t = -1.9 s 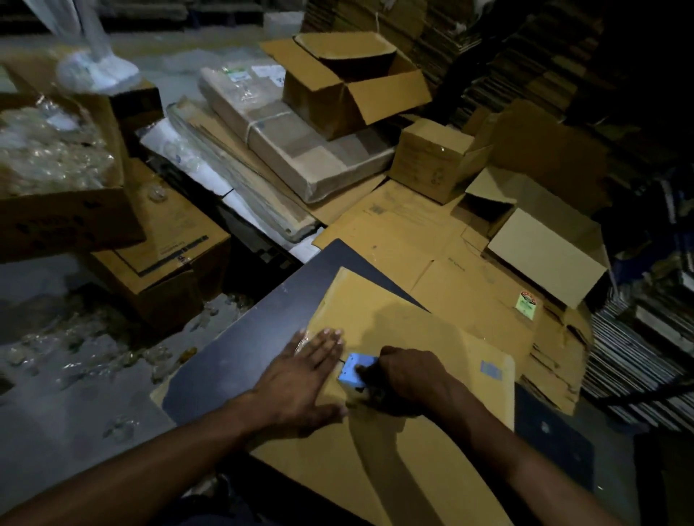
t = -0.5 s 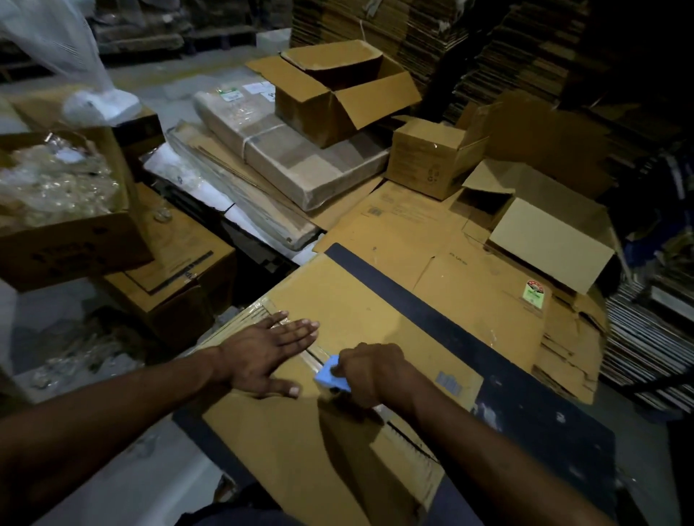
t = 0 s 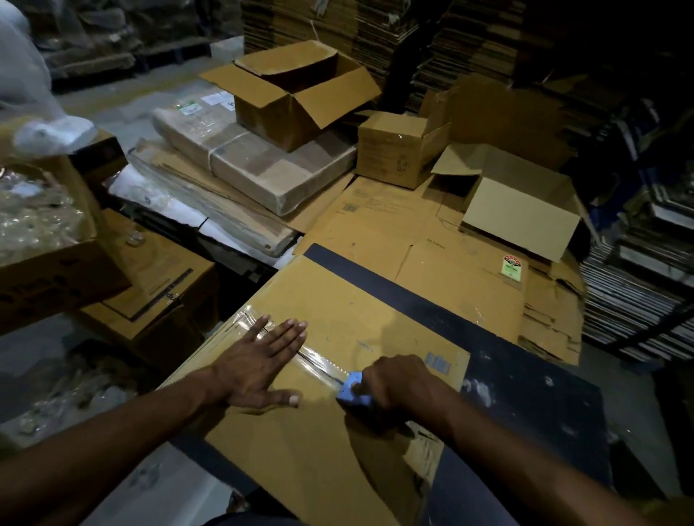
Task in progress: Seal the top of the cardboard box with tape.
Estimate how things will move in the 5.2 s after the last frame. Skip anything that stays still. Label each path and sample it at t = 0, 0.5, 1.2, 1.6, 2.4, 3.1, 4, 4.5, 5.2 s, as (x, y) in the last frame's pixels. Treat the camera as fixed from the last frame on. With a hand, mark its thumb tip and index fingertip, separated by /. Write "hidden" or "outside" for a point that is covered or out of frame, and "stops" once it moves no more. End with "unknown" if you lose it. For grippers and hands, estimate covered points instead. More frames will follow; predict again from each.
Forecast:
closed brown cardboard box with barcode: (320, 374) (318, 376) (324, 383) (334, 386) (353, 396) (377, 409) (373, 404) (372, 402) (384, 404)
blue tape dispenser with tape roll: (365, 396) (393, 416) (422, 437) (457, 459) (526, 507) (479, 494) (488, 490) stops
left hand: (297, 390)/(303, 327) (346, 430)/(353, 355) (390, 482)/(399, 398) (438, 501)/(429, 404) (439, 477)/(434, 408) (428, 480)/(437, 412) (435, 485)/(446, 420) (426, 475)/(431, 434) (443, 468)/(439, 449)
right hand: (362, 395)/(366, 382) (391, 407)/(409, 401) (420, 433)/(439, 429) (478, 457)/(478, 443) (525, 498)/(560, 516) (490, 493)/(477, 456) (454, 429)/(449, 415) (453, 436)/(454, 422) (470, 443)/(473, 427)

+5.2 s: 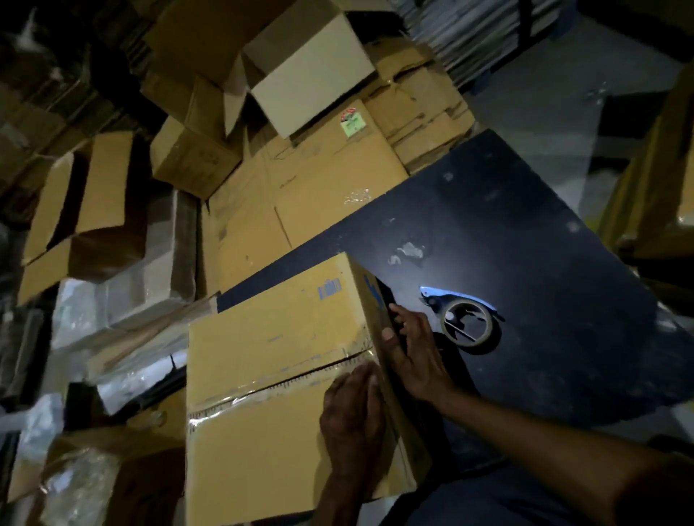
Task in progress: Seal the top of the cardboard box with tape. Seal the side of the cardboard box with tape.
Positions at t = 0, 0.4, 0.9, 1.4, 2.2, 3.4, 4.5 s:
closed brown cardboard box with barcode: (291, 390) (288, 390) (277, 379) (259, 383) (289, 351) (285, 341) (266, 347)
blue tape dispenser with tape roll: (463, 317) (463, 317) (463, 317) (463, 317) (463, 317) (456, 328) (279, 463)
left hand: (373, 376)/(367, 360) (259, 387)/(251, 378) (169, 438)/(157, 423) (194, 427)/(191, 405) (210, 317)/(205, 299) (357, 388)/(351, 372) (237, 510)/(255, 509)
right hand: (389, 325)/(391, 303) (289, 355)/(285, 352) (182, 444)/(190, 399) (204, 455)/(197, 401) (301, 309)/(331, 244) (460, 318)/(462, 306) (284, 476)/(251, 493)

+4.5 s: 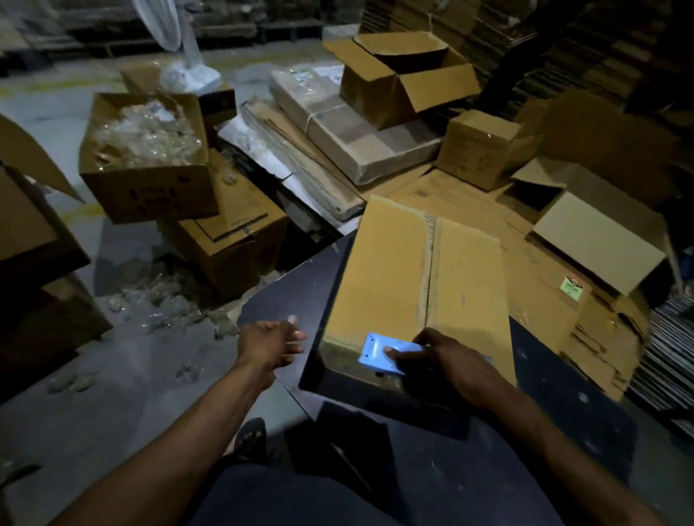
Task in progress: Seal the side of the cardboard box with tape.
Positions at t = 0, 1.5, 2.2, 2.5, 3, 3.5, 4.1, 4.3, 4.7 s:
closed brown cardboard box with barcode: (421, 298) (421, 298) (420, 297) (412, 287) (401, 279) (401, 282) (405, 277) (406, 281) (414, 285)
blue tape dispenser with tape roll: (403, 358) (394, 358) (446, 376) (434, 367) (429, 355) (491, 384) (495, 393) (521, 408) (546, 435)
left hand: (294, 314)/(297, 329) (321, 348)/(310, 360) (344, 348)/(356, 334) (319, 322)/(337, 310) (343, 323)/(362, 311) (339, 326)/(358, 310) (423, 404)/(434, 357) (422, 404)/(438, 354) (426, 403)/(440, 354)
right hand: (394, 365)/(388, 346) (388, 352)/(398, 347) (432, 364)/(450, 358) (432, 372)/(420, 344) (428, 360)/(418, 335) (483, 385)/(488, 371) (509, 407)/(476, 371) (531, 420)/(499, 382) (552, 449)/(521, 413)

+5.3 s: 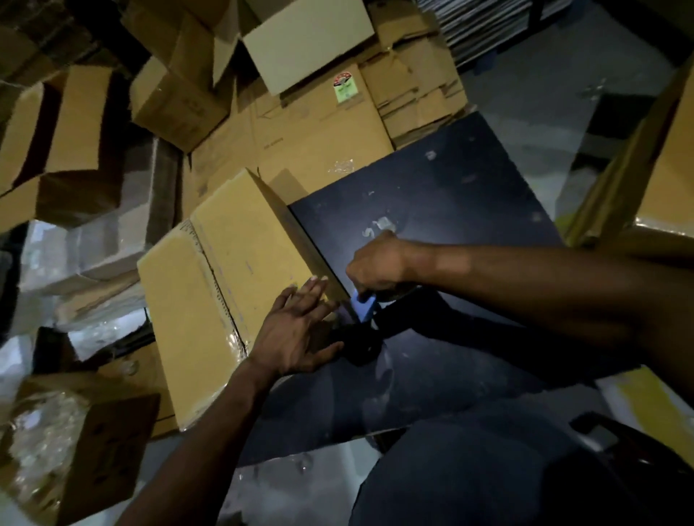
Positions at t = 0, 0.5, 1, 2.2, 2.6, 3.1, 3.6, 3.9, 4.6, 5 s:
closed brown cardboard box with barcode: (233, 293) (243, 282) (241, 283) (267, 242) (267, 240) (267, 243) (269, 245) (268, 246) (256, 247) (252, 251)
blue tape dispenser with tape roll: (375, 297) (426, 294) (413, 286) (424, 272) stops
left hand: (340, 337)/(335, 295) (356, 306)/(348, 296) (327, 259)/(334, 256) (338, 193)/(335, 208) (337, 193)/(337, 208) (337, 194)/(343, 204) (337, 195)/(347, 200) (337, 193)/(350, 193) (305, 216)/(314, 195) (300, 245)/(309, 217)
right hand: (374, 294)/(374, 284) (421, 289)/(412, 283) (410, 265)/(380, 246) (346, 255)/(351, 214) (346, 247)/(349, 213) (337, 201)/(347, 201) (366, 209)/(368, 197) (339, 236)/(357, 215) (324, 210)/(344, 187) (312, 243)/(338, 221)

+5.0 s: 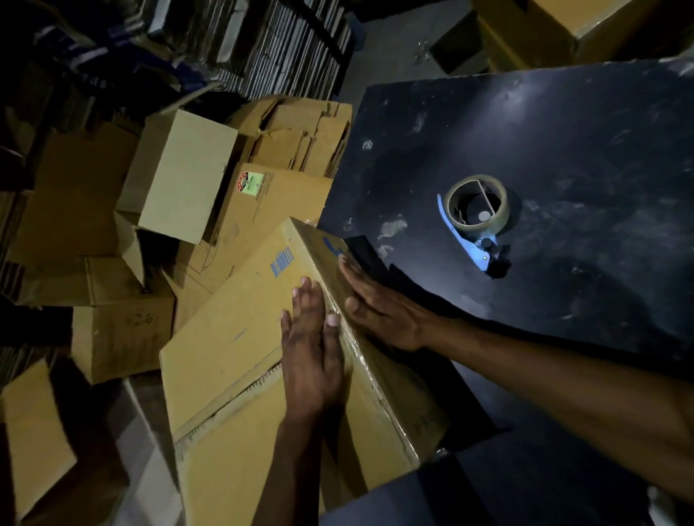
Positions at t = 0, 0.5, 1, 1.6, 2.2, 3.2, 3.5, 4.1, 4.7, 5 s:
closed brown cardboard box with barcode: (287, 374) (269, 361) (276, 378) (281, 376) (282, 378) (269, 377) (272, 383) (282, 468) (275, 455) (278, 448)
left hand: (331, 312)/(313, 278) (302, 276)/(281, 256) (407, 407)/(361, 350) (404, 380)/(363, 346) (362, 372)/(355, 355) (378, 400)/(357, 361) (384, 398)/(357, 360) (392, 523)/(384, 493) (384, 507)/(352, 476) (400, 446)/(367, 420)
right hand: (342, 299)/(343, 259) (346, 334)/(339, 280) (380, 364)/(366, 296) (395, 344)/(382, 313) (396, 356)/(387, 316) (420, 384)/(403, 348) (409, 399)/(396, 367) (406, 436)/(390, 407) (378, 388)/(347, 376) (381, 348)/(346, 351)

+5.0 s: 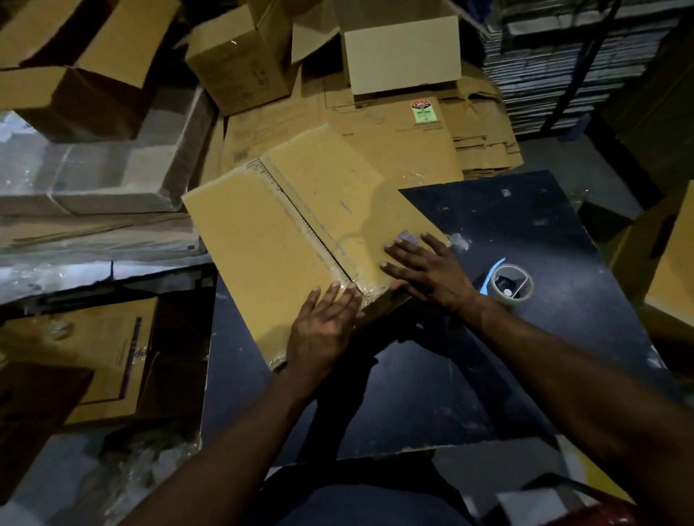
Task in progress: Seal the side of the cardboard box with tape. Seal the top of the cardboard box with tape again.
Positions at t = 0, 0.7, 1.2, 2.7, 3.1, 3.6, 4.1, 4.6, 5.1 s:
closed brown cardboard box with barcode: (306, 241) (310, 233) (312, 236) (284, 236) (280, 241) (331, 229) (355, 216) (361, 220) (354, 218)
blue tape dispenser with tape roll: (506, 284) (506, 284) (506, 284) (506, 284) (506, 284) (506, 284) (496, 291) (502, 309) (490, 311)
left hand: (356, 312)/(356, 286) (365, 292)/(366, 271) (247, 323)/(253, 297) (269, 277)/(258, 258) (285, 297)/(239, 272) (293, 276)/(278, 259) (381, 287)/(371, 262) (387, 293)/(378, 264) (444, 318)/(451, 319)
right hand: (398, 274)/(384, 253) (432, 259)/(420, 235) (350, 346)/(339, 338) (332, 356)/(323, 319) (376, 246)/(383, 219) (419, 294)/(425, 261) (489, 251)/(477, 246) (508, 291)/(500, 286) (505, 304)/(506, 285)

